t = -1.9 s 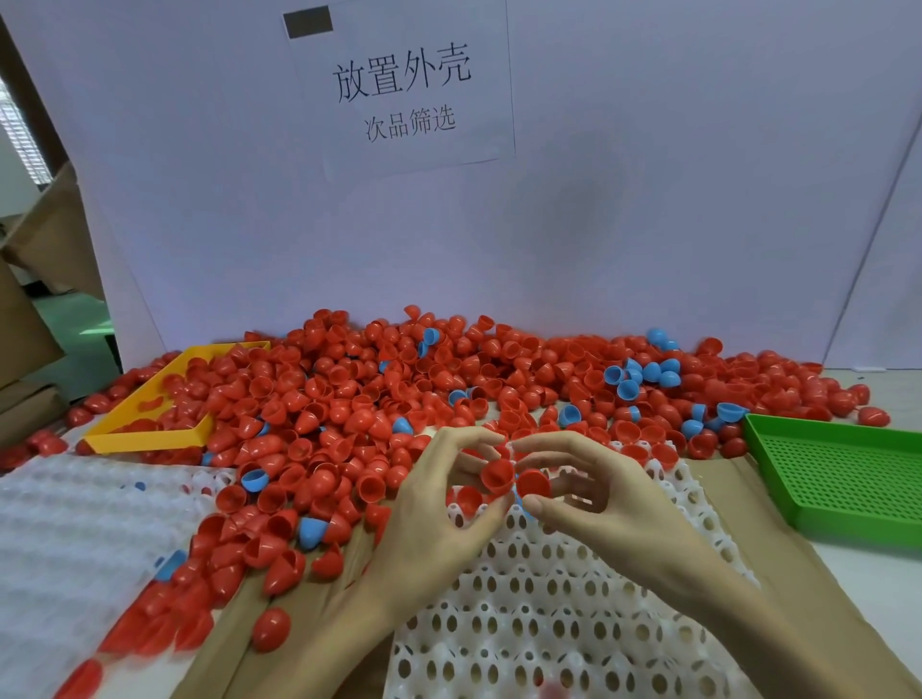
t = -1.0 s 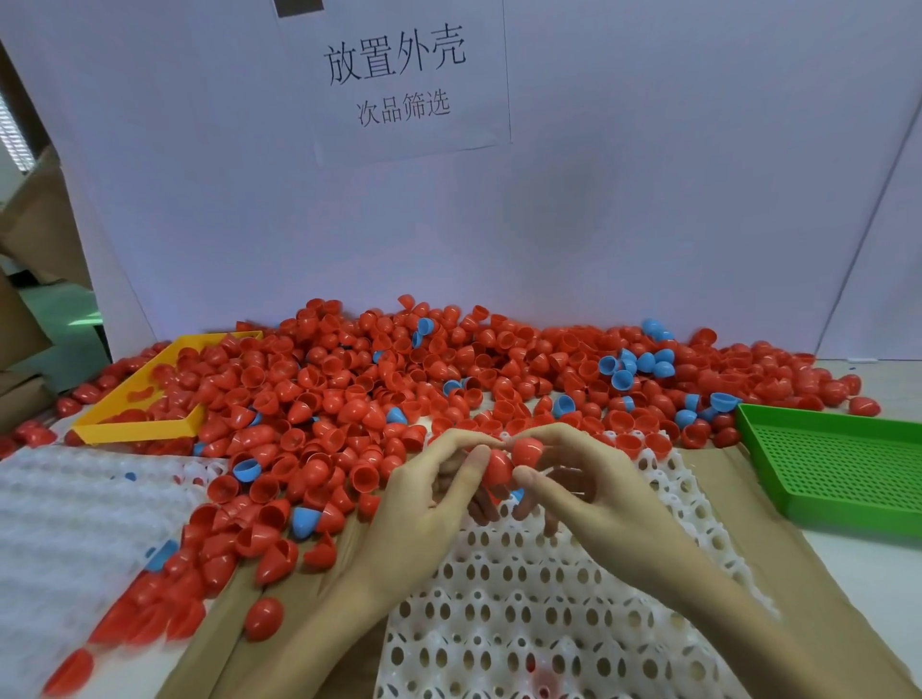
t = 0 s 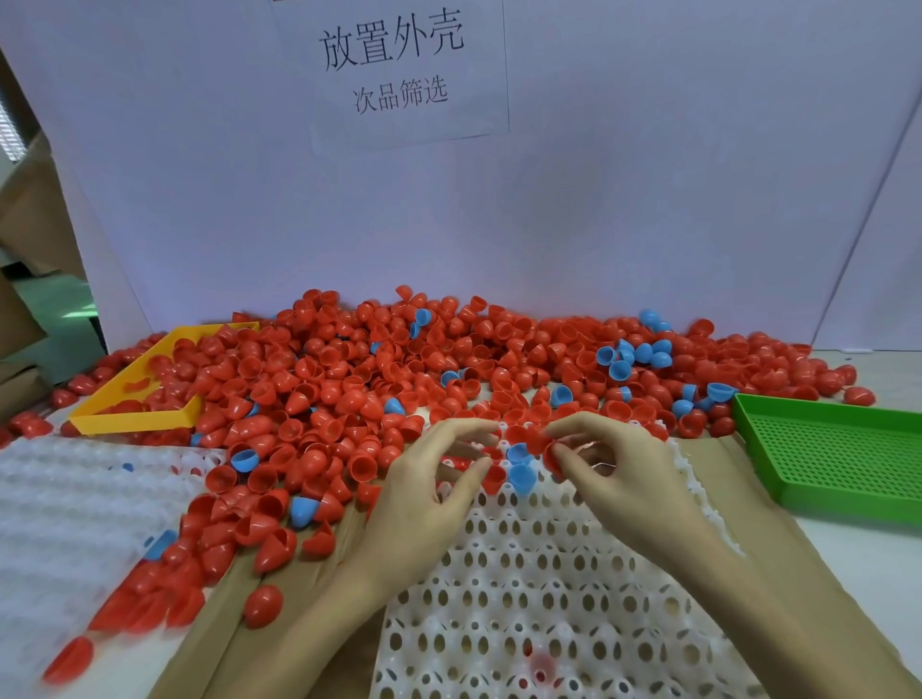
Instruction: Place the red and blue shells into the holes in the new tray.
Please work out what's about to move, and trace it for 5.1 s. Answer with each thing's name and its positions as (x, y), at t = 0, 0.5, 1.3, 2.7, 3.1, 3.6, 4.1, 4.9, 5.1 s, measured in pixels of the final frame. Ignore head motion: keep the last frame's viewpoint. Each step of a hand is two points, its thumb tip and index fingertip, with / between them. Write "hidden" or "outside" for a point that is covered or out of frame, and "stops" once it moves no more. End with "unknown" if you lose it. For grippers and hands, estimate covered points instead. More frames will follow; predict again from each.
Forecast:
red plastic shell: (553, 455) (551, 477) stops
red plastic shell: hidden hidden hidden (543, 464) (522, 455) (543, 457) hidden hidden hidden
red plastic shell: hidden hidden (436, 360) (505, 454) (494, 447) (552, 420) (583, 478) stops
left hand: (484, 462)/(499, 430) (519, 516)/(527, 505) (448, 362)/(437, 349) (505, 471)/(497, 438) (493, 458)/(489, 443) (496, 458)/(511, 447) (512, 499)/(519, 503) (448, 392)/(452, 385) (404, 377)/(397, 356)
right hand: (557, 449)/(540, 440) (557, 458)/(547, 440) (584, 483)/(545, 441) (527, 477)/(518, 449) (534, 446)/(512, 430) (550, 433)/(545, 433) (584, 439)/(576, 436) (613, 426)/(590, 432) (617, 421)/(597, 418)

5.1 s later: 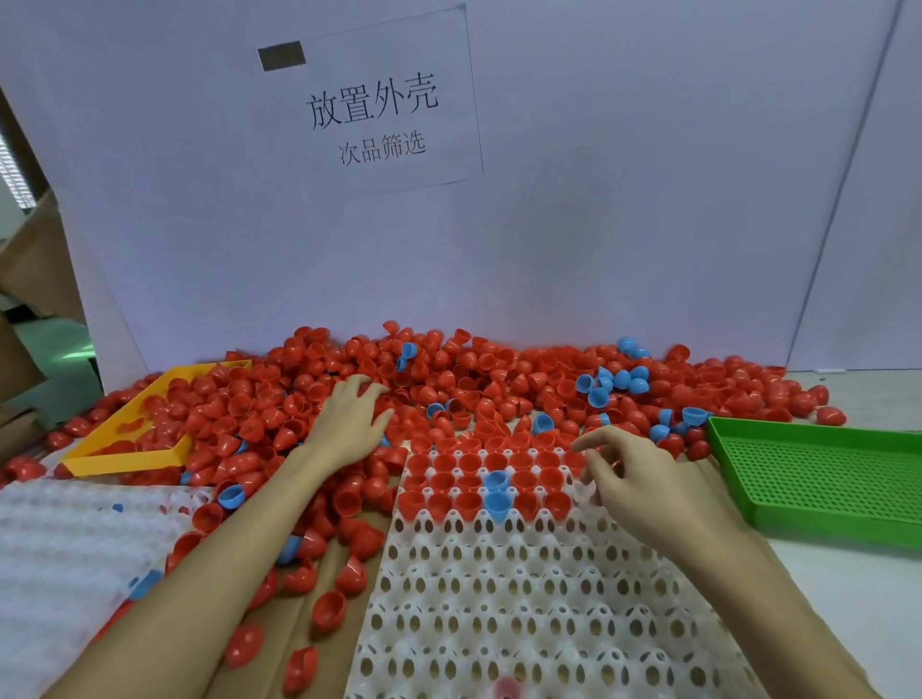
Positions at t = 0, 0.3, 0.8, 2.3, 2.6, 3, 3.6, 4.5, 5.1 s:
red plastic shell: hidden hidden hidden (527, 457) (525, 459) (514, 469) (510, 470) (501, 462) hidden
red plastic shell: hidden hidden (392, 400) (371, 409) (365, 441) (479, 474) (472, 473) (487, 494) (523, 480)
left hand: (389, 410)/(383, 390) (394, 411)/(402, 384) (394, 410)/(395, 388) (380, 419)/(368, 394) (393, 443)/(381, 409) (485, 487)/(477, 455) (484, 487)/(473, 440) (492, 485)/(496, 477) (445, 439)/(484, 475)
right hand: (589, 448)/(571, 445) (585, 450)/(567, 445) (580, 454)/(563, 451) (536, 444)/(519, 441) (534, 446)/(518, 442) (520, 456)/(501, 451) (519, 458)/(497, 446) (505, 471)/(498, 474) (536, 477)/(518, 465)

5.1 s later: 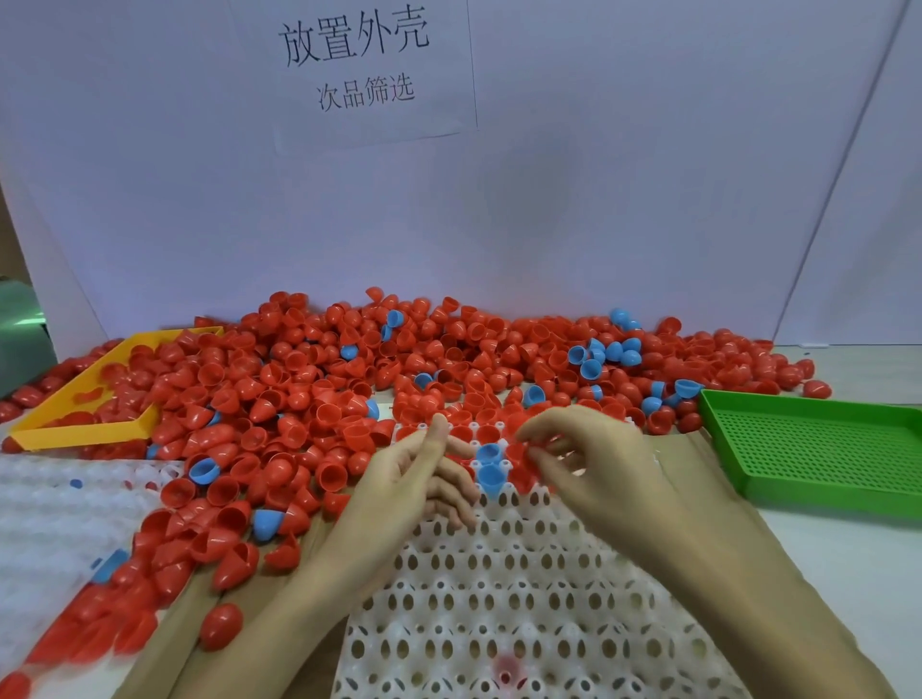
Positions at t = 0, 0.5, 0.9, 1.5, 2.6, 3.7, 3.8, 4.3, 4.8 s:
red plastic shell: hidden hidden hidden hidden (512, 440) (498, 467) (503, 473) hidden hidden
red plastic shell: (521, 453) (583, 476) stops
red plastic shell: hidden hidden hidden (414, 388) (476, 436) (509, 432) (528, 437) (606, 456) hidden
left hand: (441, 411)/(481, 448) (501, 514)/(494, 516) (448, 428)/(452, 414) (435, 410)/(429, 375) (489, 450)/(473, 422) (485, 446)/(504, 449) (489, 453)/(505, 450) (509, 496)/(526, 512) (508, 493)/(526, 514)
right hand: (534, 450)/(516, 437) (577, 449)/(567, 446) (577, 442)/(567, 447) (586, 431)/(571, 433) (515, 456)/(516, 436) (506, 459)/(519, 430) (506, 469)/(508, 449) (608, 446)/(598, 438) (581, 444)/(592, 443)

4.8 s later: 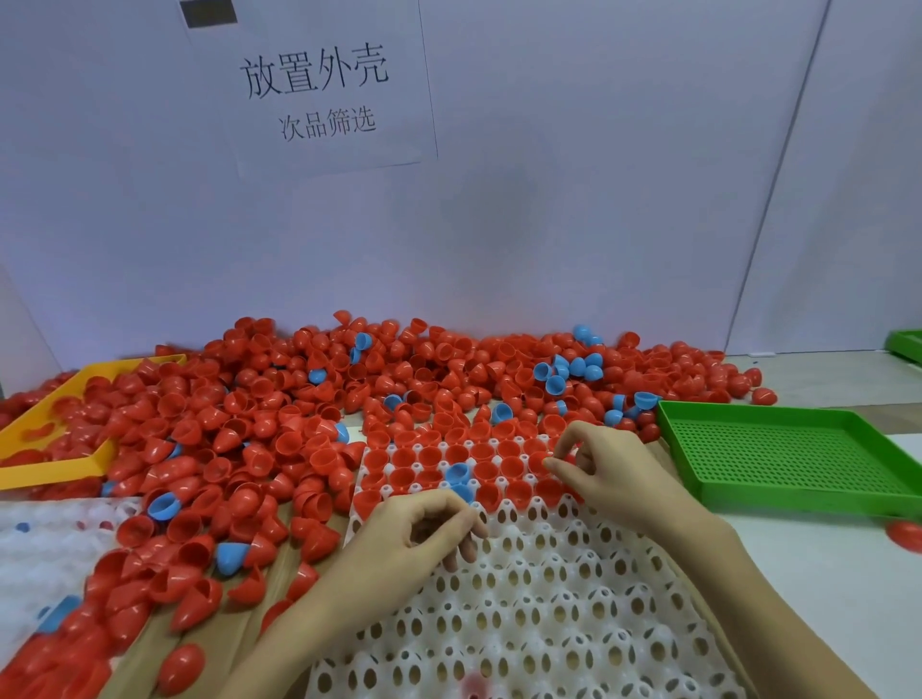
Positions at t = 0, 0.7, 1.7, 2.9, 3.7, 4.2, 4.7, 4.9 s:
red plastic shell: hidden hidden (516, 436) (475, 448) (477, 460) hidden hidden hidden
red plastic shell: hidden (445, 407) (492, 423) (429, 457) (431, 459) (507, 429) (603, 477) (606, 484)
left hand: (472, 512)/(490, 533) (447, 400)/(445, 404) (515, 486)/(490, 406) (455, 450)/(448, 426) (425, 424)/(454, 456) (435, 435)/(459, 496) (501, 528)/(489, 530) (501, 533)/(490, 531)
right hand: (545, 459)/(555, 458) (548, 447)/(554, 451) (507, 457)/(511, 393) (486, 453)/(474, 418) (475, 470)/(458, 426) (536, 449)/(510, 416) (597, 463)/(592, 435) (596, 452)/(596, 430)

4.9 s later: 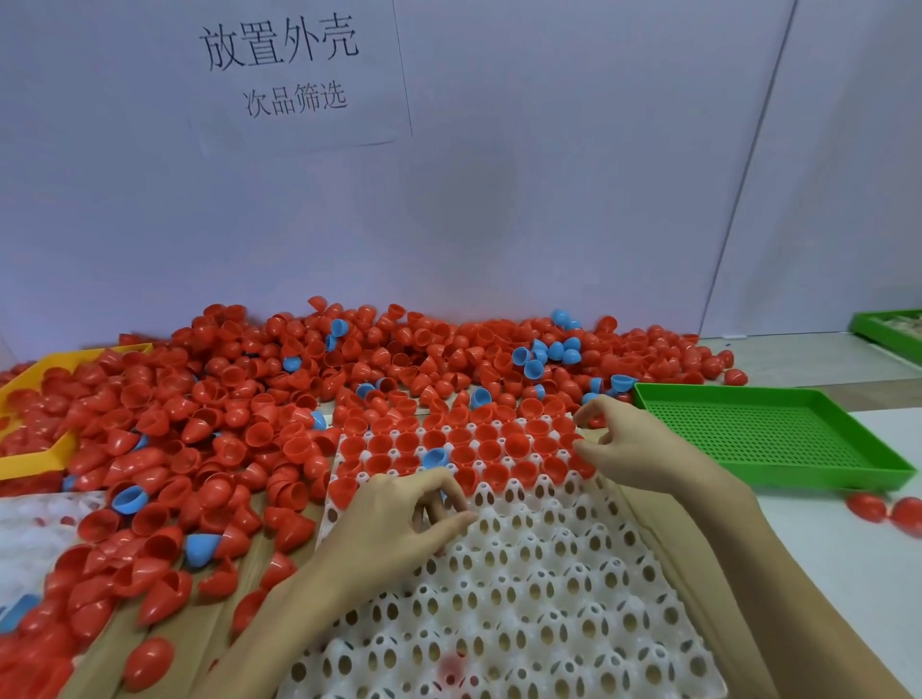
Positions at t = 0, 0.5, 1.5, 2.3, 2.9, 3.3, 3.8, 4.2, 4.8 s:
red plastic shell: hidden hidden hidden (455, 467) (451, 456) (439, 456) (432, 485) (428, 473) hidden
red plastic shell: hidden hidden (445, 384) (413, 480) (410, 464) (412, 477) (398, 459) (410, 441) (327, 528)
left hand: (478, 515)/(466, 514) (477, 519)/(471, 517) (446, 373)/(445, 376) (442, 491)/(407, 475) (432, 483)/(413, 434) (409, 444)/(428, 449) (408, 452)/(419, 475) (411, 465)/(409, 445) (326, 516)/(337, 510)
right hand: (573, 434)/(573, 413) (513, 458)/(497, 437) (519, 426)/(501, 425) (461, 481)/(443, 447) (458, 469)/(435, 438) (440, 472)/(425, 442) (434, 490)/(416, 465) (426, 487)/(425, 468) (442, 472)/(430, 472)

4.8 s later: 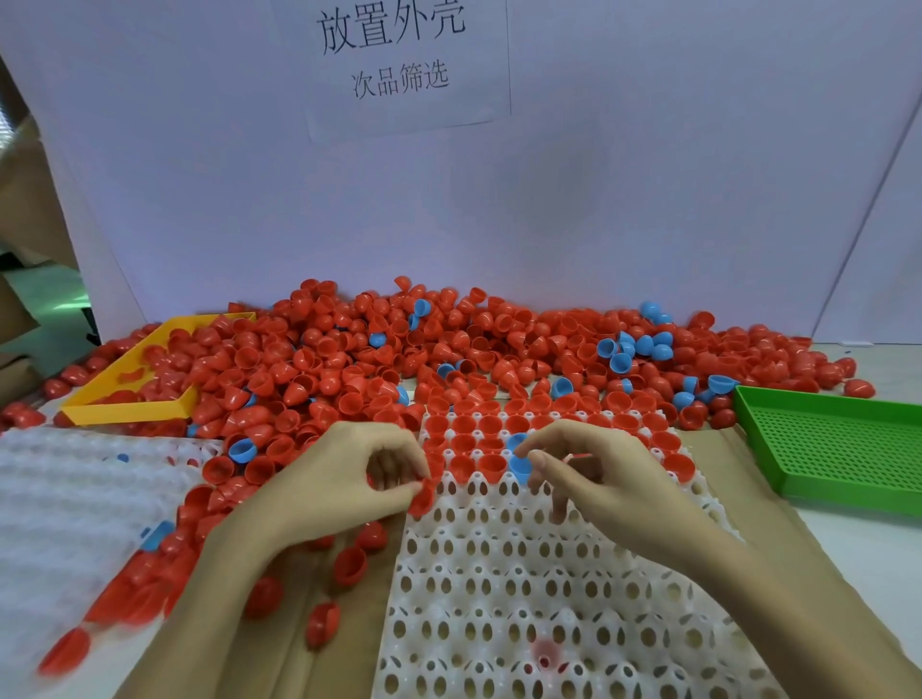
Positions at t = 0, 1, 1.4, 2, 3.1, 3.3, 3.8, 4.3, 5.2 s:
red plastic shell: hidden hidden (533, 458) (539, 446) (485, 458) hidden hidden hidden hidden
red plastic shell: (421, 497) (425, 521) stops
red plastic shell: hidden (425, 394) (512, 465) (500, 441) (469, 486) (459, 487) (458, 517) stops
left hand: (418, 486)/(431, 482) (416, 416)/(419, 408) (520, 484)/(509, 475) (508, 454)/(497, 418) (463, 468)/(478, 458) (451, 473)/(466, 462) (487, 499)/(475, 498) (403, 405)/(411, 416) (440, 352)/(450, 344)
right hand: (536, 457)/(523, 456) (548, 442)/(531, 421) (528, 436)/(508, 445) (523, 462)/(518, 414) (514, 499)/(472, 475) (515, 480)/(479, 462) (553, 450)/(528, 442) (548, 455)/(524, 453) (545, 456)/(516, 458)

